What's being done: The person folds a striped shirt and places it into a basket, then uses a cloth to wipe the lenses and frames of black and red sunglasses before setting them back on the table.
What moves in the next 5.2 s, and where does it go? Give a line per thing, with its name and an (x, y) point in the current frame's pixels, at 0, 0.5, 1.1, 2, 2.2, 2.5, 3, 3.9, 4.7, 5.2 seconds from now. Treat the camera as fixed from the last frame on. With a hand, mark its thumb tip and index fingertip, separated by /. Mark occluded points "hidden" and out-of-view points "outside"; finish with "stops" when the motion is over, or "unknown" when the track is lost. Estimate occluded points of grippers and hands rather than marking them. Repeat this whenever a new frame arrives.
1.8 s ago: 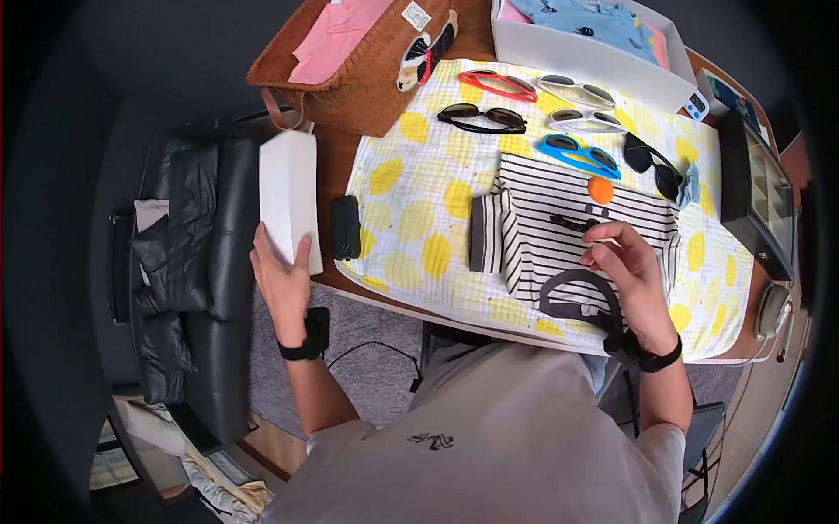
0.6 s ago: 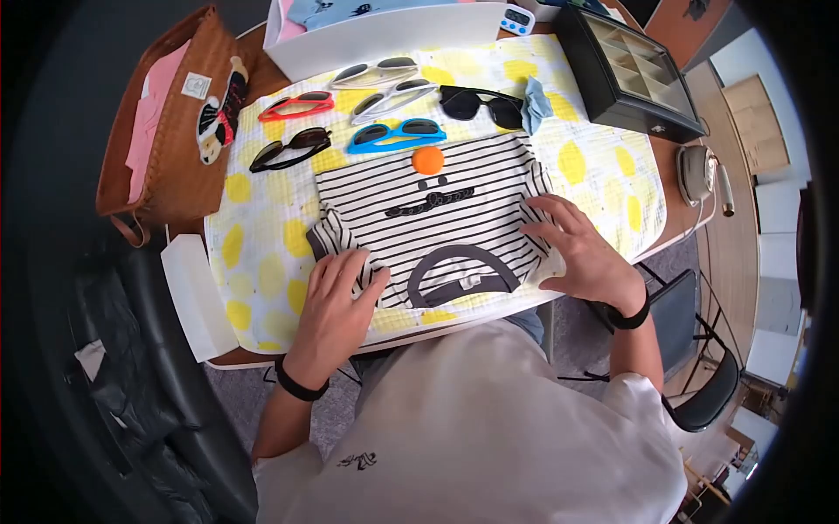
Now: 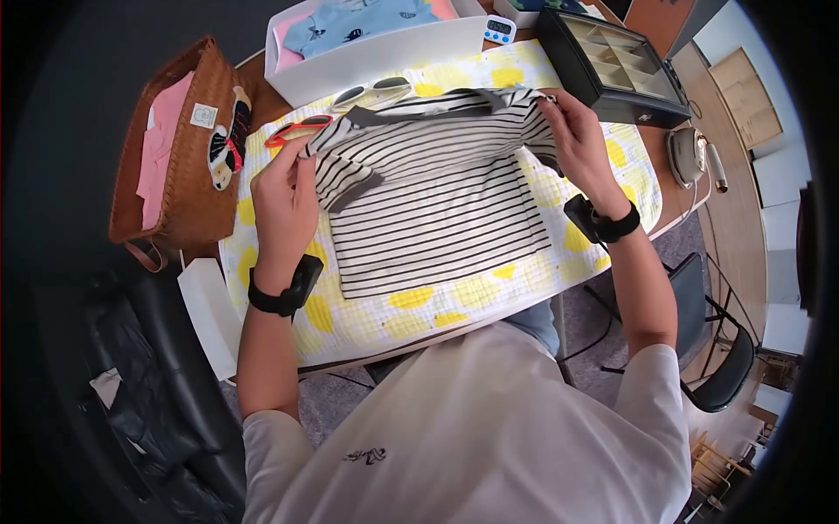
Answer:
black and white striped shirt: (433, 183) (440, 190) (439, 220) (442, 208) (438, 219) (437, 223) (432, 223) (435, 213) stops
left hand: (305, 166)/(311, 148) (303, 149)/(306, 146) (324, 273)/(331, 238) (319, 261)/(342, 230) (317, 278)/(327, 265) (336, 220)/(317, 215) (329, 207)/(315, 194) (318, 178)/(310, 171) (328, 198)/(326, 199) (327, 185)/(323, 187)
right hand: (542, 104)/(534, 102) (547, 124)/(546, 136) (525, 216)/(503, 165) (555, 188)/(548, 173) (562, 216)/(561, 202) (514, 173)/(525, 178) (513, 200)/(505, 203) (518, 146)/(521, 154) (525, 174)/(529, 176) (509, 147)/(514, 139)

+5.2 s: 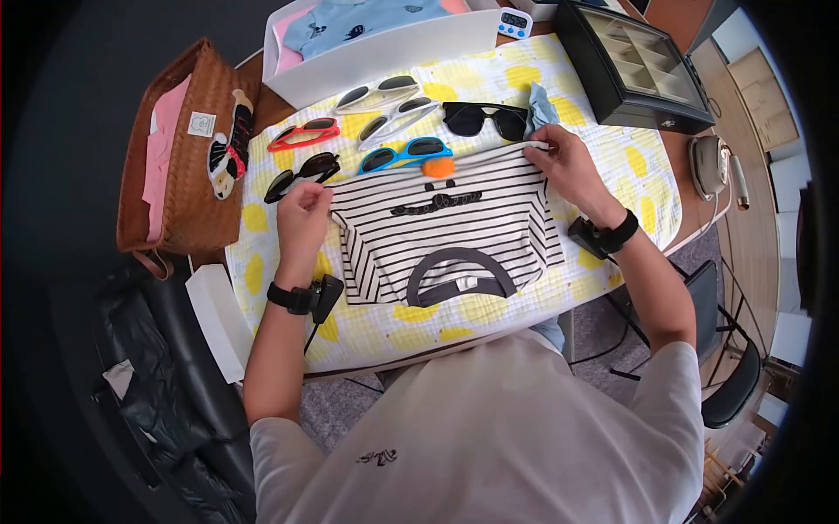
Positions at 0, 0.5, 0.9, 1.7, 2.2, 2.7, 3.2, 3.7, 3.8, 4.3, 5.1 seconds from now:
black and white striped shirt: (443, 225) (443, 224) (441, 223) (442, 224) (439, 222) (438, 223) (438, 221) (438, 226) (438, 226) (442, 226) (444, 249)
left hand: (331, 192)/(327, 194) (332, 195)/(324, 192) (392, 303)/(401, 285) (384, 239)/(388, 204) (421, 272)/(421, 205) (401, 250)/(391, 194) (394, 254)/(384, 201) (369, 270)/(347, 223) (360, 276)/(333, 236) (358, 281)/(347, 264) (357, 311)/(355, 295)
right hand: (524, 154)/(529, 144) (520, 155)/(529, 141) (533, 278)/(516, 259) (502, 218)/(504, 171) (462, 250)/(439, 196) (455, 238)/(440, 182) (451, 235)/(435, 175) (479, 231)/(460, 178) (507, 226)/(503, 175) (531, 244)/(543, 236) (532, 261)/(527, 244)

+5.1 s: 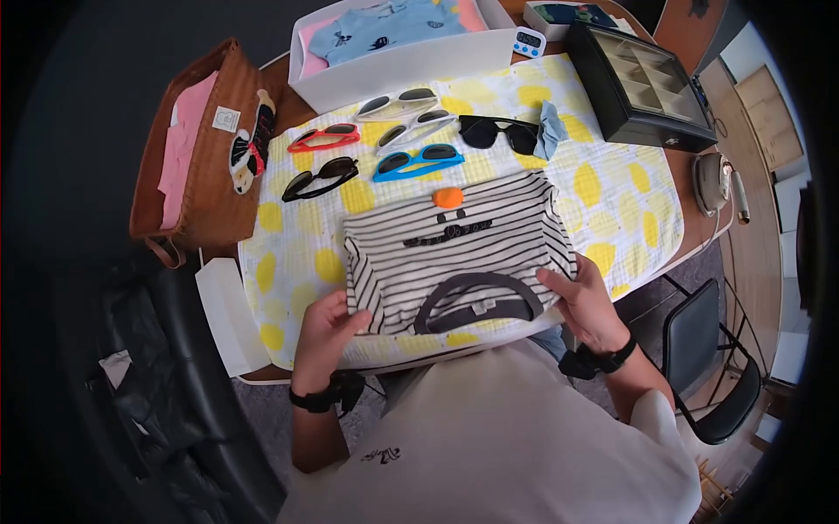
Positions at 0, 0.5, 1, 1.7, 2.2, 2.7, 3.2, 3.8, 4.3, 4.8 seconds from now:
black and white striped shirt: (456, 254) (450, 268) (451, 267) (417, 266) (408, 262) (189, 179) (172, 147) (200, 151) (208, 149) (217, 144)
left hand: (369, 310)/(367, 295) (361, 261)/(328, 237) (362, 247)/(347, 246) (320, 262)/(309, 257) (325, 279)/(323, 279) (135, 261)/(143, 242) (135, 223)/(144, 216) (207, 323)/(198, 305) (251, 360)/(243, 342) (247, 346)/(245, 334)
right hand: (540, 268)/(536, 253) (549, 262)/(543, 259) (524, 208)/(526, 201) (486, 205)/(493, 206) (476, 203)/(477, 194) (201, 51)/(227, 42) (163, 69)/(185, 53) (193, 113)/(197, 92) (180, 108)/(191, 102) (186, 92)/(189, 88)

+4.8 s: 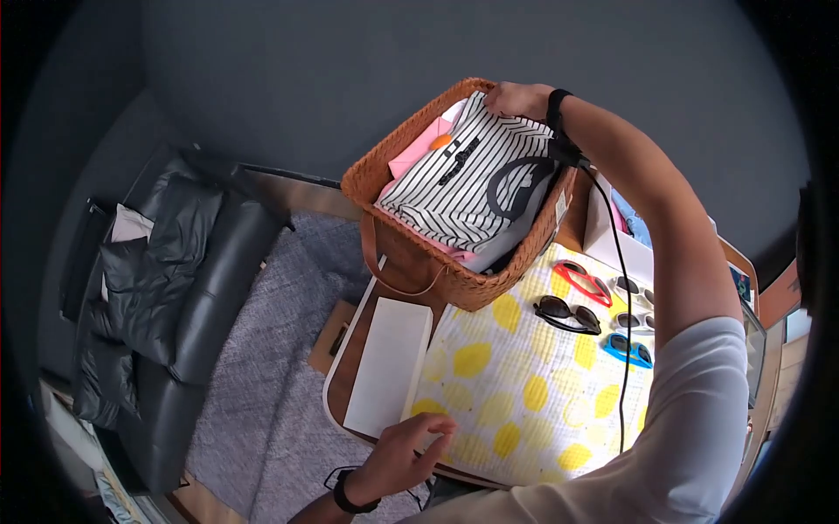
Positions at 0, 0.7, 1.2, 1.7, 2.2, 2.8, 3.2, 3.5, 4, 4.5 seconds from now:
black and white striped shirt: (469, 178) (444, 183) (447, 171) (460, 162) (454, 166) (456, 180) (462, 190) (466, 186) (465, 179) (458, 183)
left hand: (450, 437)/(448, 421) (438, 449)/(440, 435) (447, 464)/(448, 447) (454, 477)/(453, 454) (449, 469)/(449, 445) (449, 471)/(448, 445) (459, 466)/(460, 442) (456, 460)/(455, 438) (462, 450)/(460, 428) (462, 466)/(461, 445)
right hand: (491, 107)/(486, 102) (402, 182)/(386, 161) (446, 226)/(426, 193) (456, 235)/(445, 222) (463, 230)/(451, 221) (473, 236)/(457, 236) (424, 189)/(409, 179) (467, 120)/(472, 110) (479, 109)/(480, 101) (423, 192)/(421, 184)

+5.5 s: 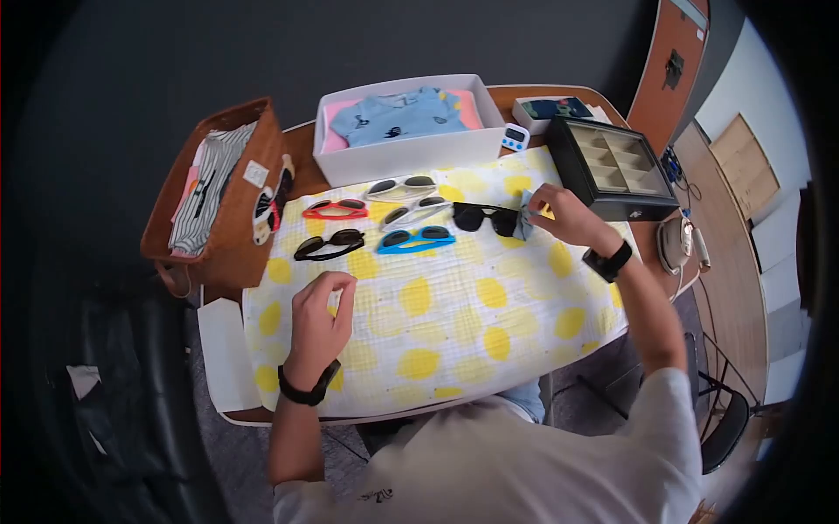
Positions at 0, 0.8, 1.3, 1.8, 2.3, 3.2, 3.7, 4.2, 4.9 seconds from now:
light blue cleaning cloth: (526, 215) (475, 247) (428, 282) (434, 273) (432, 273) (436, 277) (411, 272) (411, 275) (411, 293)
left hand: (353, 290)/(351, 286) (410, 256)/(404, 246) (414, 275)/(412, 270) (410, 269)/(400, 267) (399, 269)/(401, 259) (403, 272)/(401, 263) (365, 277)/(364, 264) (377, 288)/(378, 281) (377, 282)/(375, 271)
right hand: (530, 228)/(529, 215) (474, 242)/(472, 232) (442, 253)/(442, 253) (451, 243)/(456, 253) (464, 255)/(454, 256) (458, 266)/(453, 264) (451, 265)/(456, 261) (442, 299)/(452, 298) (449, 275)/(450, 265)

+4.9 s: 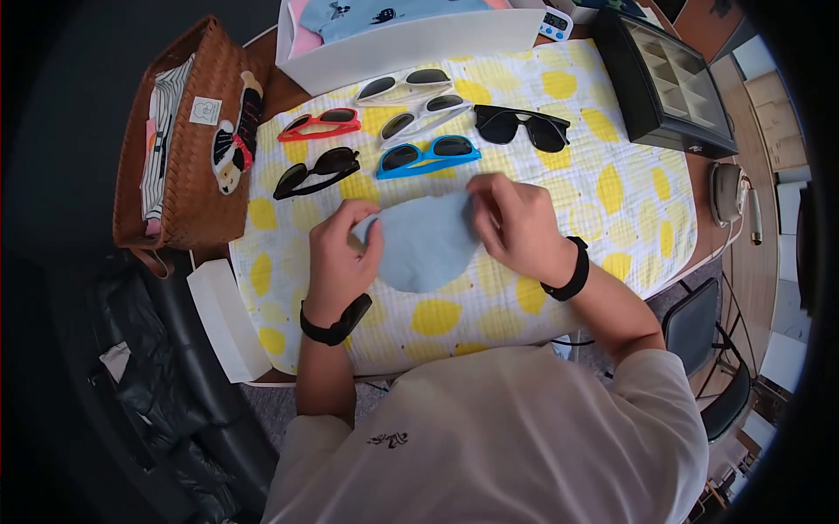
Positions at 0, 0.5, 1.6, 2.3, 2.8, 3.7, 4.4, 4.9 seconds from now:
light blue cleaning cloth: (423, 241) (435, 239) (434, 238) (434, 238) (434, 238) (429, 232) (427, 223) (428, 231)
left hand: (378, 226)/(373, 212) (391, 234)/(385, 219) (390, 238)/(390, 236) (397, 240)/(394, 231) (391, 238)/(391, 235) (385, 229)/(385, 231) (390, 249)/(384, 247) (400, 241)/(394, 226)
right hand: (475, 215)/(476, 203) (469, 215)/(484, 211) (472, 222)/(481, 218) (472, 222)/(476, 216) (473, 225)/(477, 215) (470, 218)/(480, 210) (474, 238)/(473, 233) (466, 242)/(479, 237)

